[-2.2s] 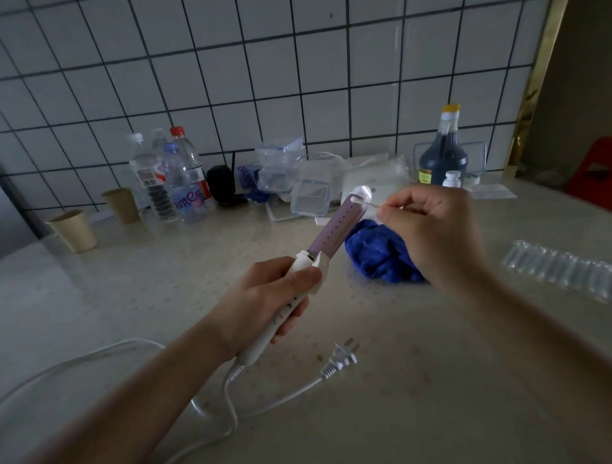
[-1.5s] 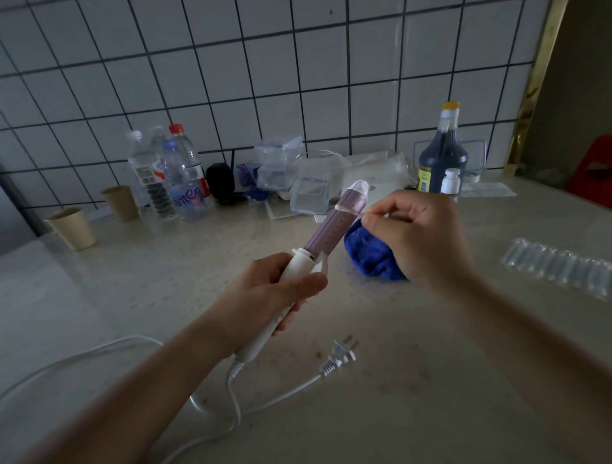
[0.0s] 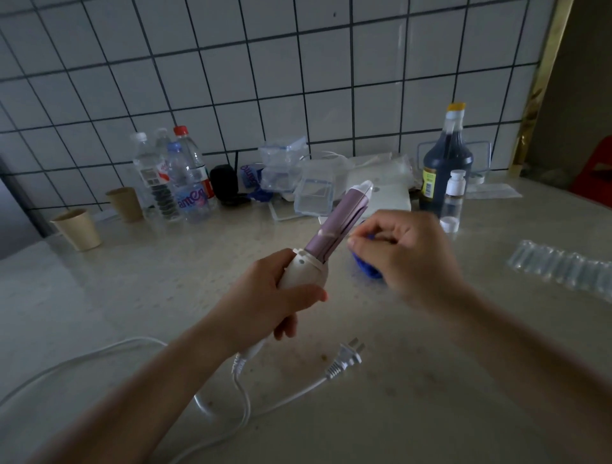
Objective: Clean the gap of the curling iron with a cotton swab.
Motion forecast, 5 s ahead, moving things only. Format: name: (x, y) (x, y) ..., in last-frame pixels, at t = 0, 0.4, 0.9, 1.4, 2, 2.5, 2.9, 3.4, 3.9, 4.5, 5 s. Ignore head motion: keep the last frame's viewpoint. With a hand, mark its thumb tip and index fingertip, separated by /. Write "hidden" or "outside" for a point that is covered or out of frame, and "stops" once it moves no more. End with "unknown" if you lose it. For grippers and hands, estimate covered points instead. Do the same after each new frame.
cotton swab: (339, 235) (347, 227) (366, 210) (360, 210) (343, 233) (339, 235) (337, 238) (360, 213) (349, 224) (362, 213) (363, 212)
white power cord: (96, 350) (96, 351) (91, 355) (85, 359) (95, 352) (89, 352) (87, 352) (91, 354) (95, 352) stops
left hand: (323, 290)/(320, 273) (315, 287)/(315, 266) (303, 260)/(317, 281) (295, 261)/(309, 278) (302, 257)/(316, 272) (299, 258)/(309, 270) (299, 258)/(309, 269) (300, 260)/(315, 277) (309, 270)/(316, 285) (312, 269)/(316, 287) (317, 271)/(314, 287)
right hand: (351, 238)/(352, 248) (358, 230)/(359, 238) (376, 214)/(377, 223) (367, 213)/(364, 220) (355, 238)/(356, 249) (349, 238)/(352, 248) (348, 242)/(348, 251) (370, 216)/(371, 223) (359, 229)/(360, 239) (373, 218)/(372, 227) (374, 216)/(375, 227)

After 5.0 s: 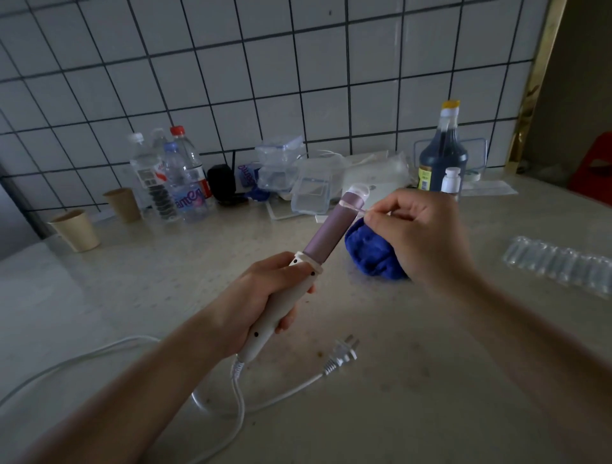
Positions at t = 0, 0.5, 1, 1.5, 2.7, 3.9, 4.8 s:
cotton swab: (358, 209) (354, 216) (342, 229) (322, 248) (324, 247) (331, 238) (347, 226)
left hand: (312, 268)/(310, 284) (312, 272)/(310, 284) (318, 283)/(309, 270) (317, 280)/(298, 263) (317, 277)/(292, 258) (312, 257)/(315, 253) (296, 256)/(320, 245)
right hand: (369, 213)/(370, 224) (367, 219)/(366, 229) (351, 233)/(353, 242) (334, 253)/(337, 265) (335, 253)/(339, 265) (341, 240)/(343, 251) (354, 227)/(352, 237)

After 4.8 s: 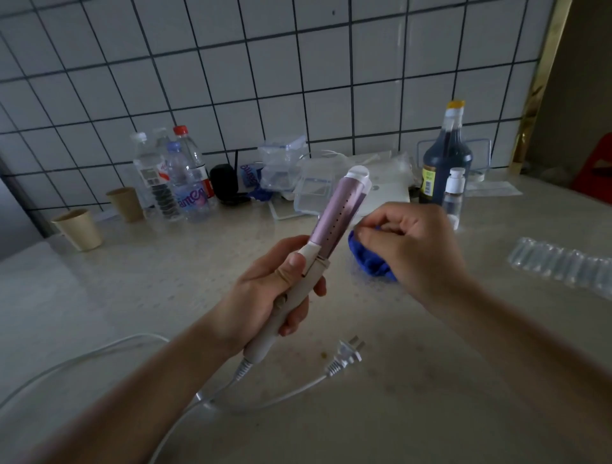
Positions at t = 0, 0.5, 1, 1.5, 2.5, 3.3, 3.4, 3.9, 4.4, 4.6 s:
white and pink curling iron: (310, 261) (310, 266) (314, 266) (312, 267) (312, 263) (306, 260) (309, 260) (281, 248) (267, 252) (268, 250)
cotton swab: (351, 227) (342, 244) (349, 237) (360, 226) (358, 227) (332, 254) (348, 238) (341, 236) (333, 247) (332, 248)
left hand: (300, 257)/(324, 246) (307, 264)/(320, 245) (312, 264)/(321, 243) (310, 267)/(320, 243) (308, 262)/(320, 240) (300, 256)/(316, 238) (303, 256)/(318, 238) (271, 235)/(293, 239) (259, 237)/(288, 265) (259, 233)/(289, 266)
right hand: (358, 228)/(356, 238) (345, 252)/(347, 262) (355, 239)/(355, 249) (371, 232)/(368, 241) (367, 230)/(367, 240) (335, 263)/(339, 272) (352, 241)/(356, 253) (351, 240)/(354, 253) (342, 248)/(345, 258) (340, 250)/(343, 258)

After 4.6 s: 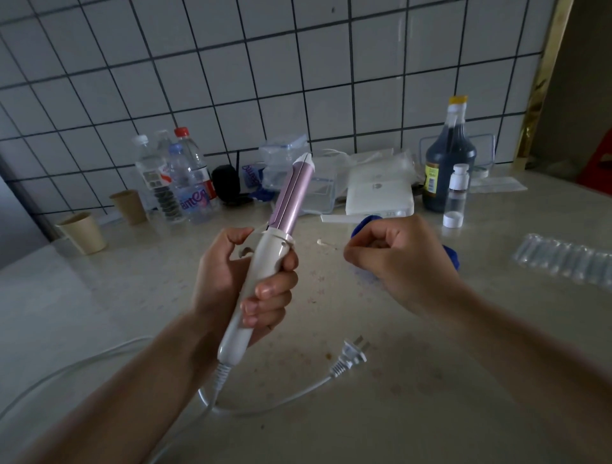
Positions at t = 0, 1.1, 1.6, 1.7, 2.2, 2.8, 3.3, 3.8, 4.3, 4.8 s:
white and pink curling iron: (271, 251) (265, 245) (300, 252) (308, 258) (310, 258) (312, 263) (313, 263) (315, 266) (312, 262) (312, 262)
cotton swab: (336, 247) (335, 247) (348, 224) (350, 217) (362, 211) (344, 241) (361, 219) (352, 236) (357, 223) (361, 216)
white power cord: (96, 355) (97, 354) (102, 353) (104, 352) (103, 352) (107, 351) (108, 350) (110, 350) (102, 352) (103, 352)
left hand: (261, 234)/(292, 266) (261, 230)/(285, 261) (296, 239)/(314, 266) (307, 247)/(317, 276) (300, 250)/(321, 271) (307, 251)/(315, 278) (301, 253)/(329, 279) (312, 265)/(315, 289) (304, 258)/(315, 279) (303, 258)/(316, 277)
right hand: (343, 249)/(347, 257) (340, 248)/(340, 243) (356, 228)/(357, 237) (360, 223)/(362, 232) (373, 216)/(371, 227) (350, 244)/(352, 254) (370, 221)/(371, 234) (357, 239)/(359, 252) (361, 225)/(360, 232) (367, 221)/(364, 223)

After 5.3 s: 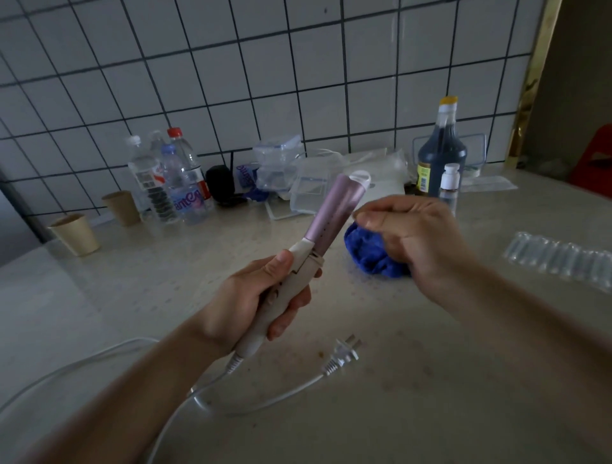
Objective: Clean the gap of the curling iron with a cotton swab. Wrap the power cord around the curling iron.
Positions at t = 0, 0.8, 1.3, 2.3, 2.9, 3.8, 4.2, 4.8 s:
white and pink curling iron: (303, 259) (304, 263) (298, 261) (304, 264) (298, 275) (278, 232) (212, 312) (190, 385)
cotton swab: (353, 214) (365, 205) (347, 222) (342, 238) (400, 294) outside stops
white power cord: (96, 353) (101, 353) (101, 352) (97, 353) (55, 366) outside outside hidden
left hand: (288, 249)/(318, 275) (288, 251)/(325, 284) (282, 247)/(320, 280) (302, 265)/(302, 285) (307, 277)/(297, 292) (287, 274)/(290, 215) (212, 350)/(229, 317) outside/(192, 362)
right hand: (360, 217)/(354, 216) (366, 210)/(364, 210) (352, 226)/(349, 235) (346, 239)/(347, 251) (396, 298)/(394, 300) outside (290, 379)/(301, 377) (308, 280)/(338, 264)

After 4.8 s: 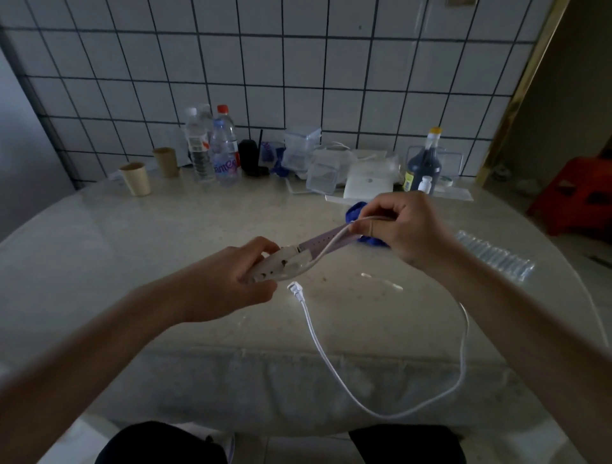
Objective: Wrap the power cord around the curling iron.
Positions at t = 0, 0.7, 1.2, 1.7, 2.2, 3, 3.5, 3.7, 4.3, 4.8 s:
white and pink curling iron: (289, 261) (283, 242) (292, 287) (278, 278) (270, 252) (277, 277) (270, 266) (277, 322) (274, 327) (310, 279)
white power cord: (457, 385) (439, 411) (429, 411) (366, 427) (351, 395) (320, 259) (306, 256) (324, 316) (321, 331) (332, 252)
left hand: (277, 284)/(284, 256) (262, 258)/(268, 248) (271, 291)/(280, 284) (254, 281)/(261, 279) (247, 262)/(252, 255) (255, 279)/(263, 277) (253, 268)/(258, 267) (250, 309)/(264, 306) (254, 310)/(267, 309) (292, 287)/(292, 285)
right hand: (347, 225)/(355, 223) (333, 283)/(333, 297) (336, 248)/(341, 248) (300, 274)/(309, 288) (301, 317)/(315, 335) (311, 257)/(325, 277) (307, 292)/(320, 307) (324, 266)/(329, 276) (315, 309)/(315, 308) (316, 285)/(300, 276)

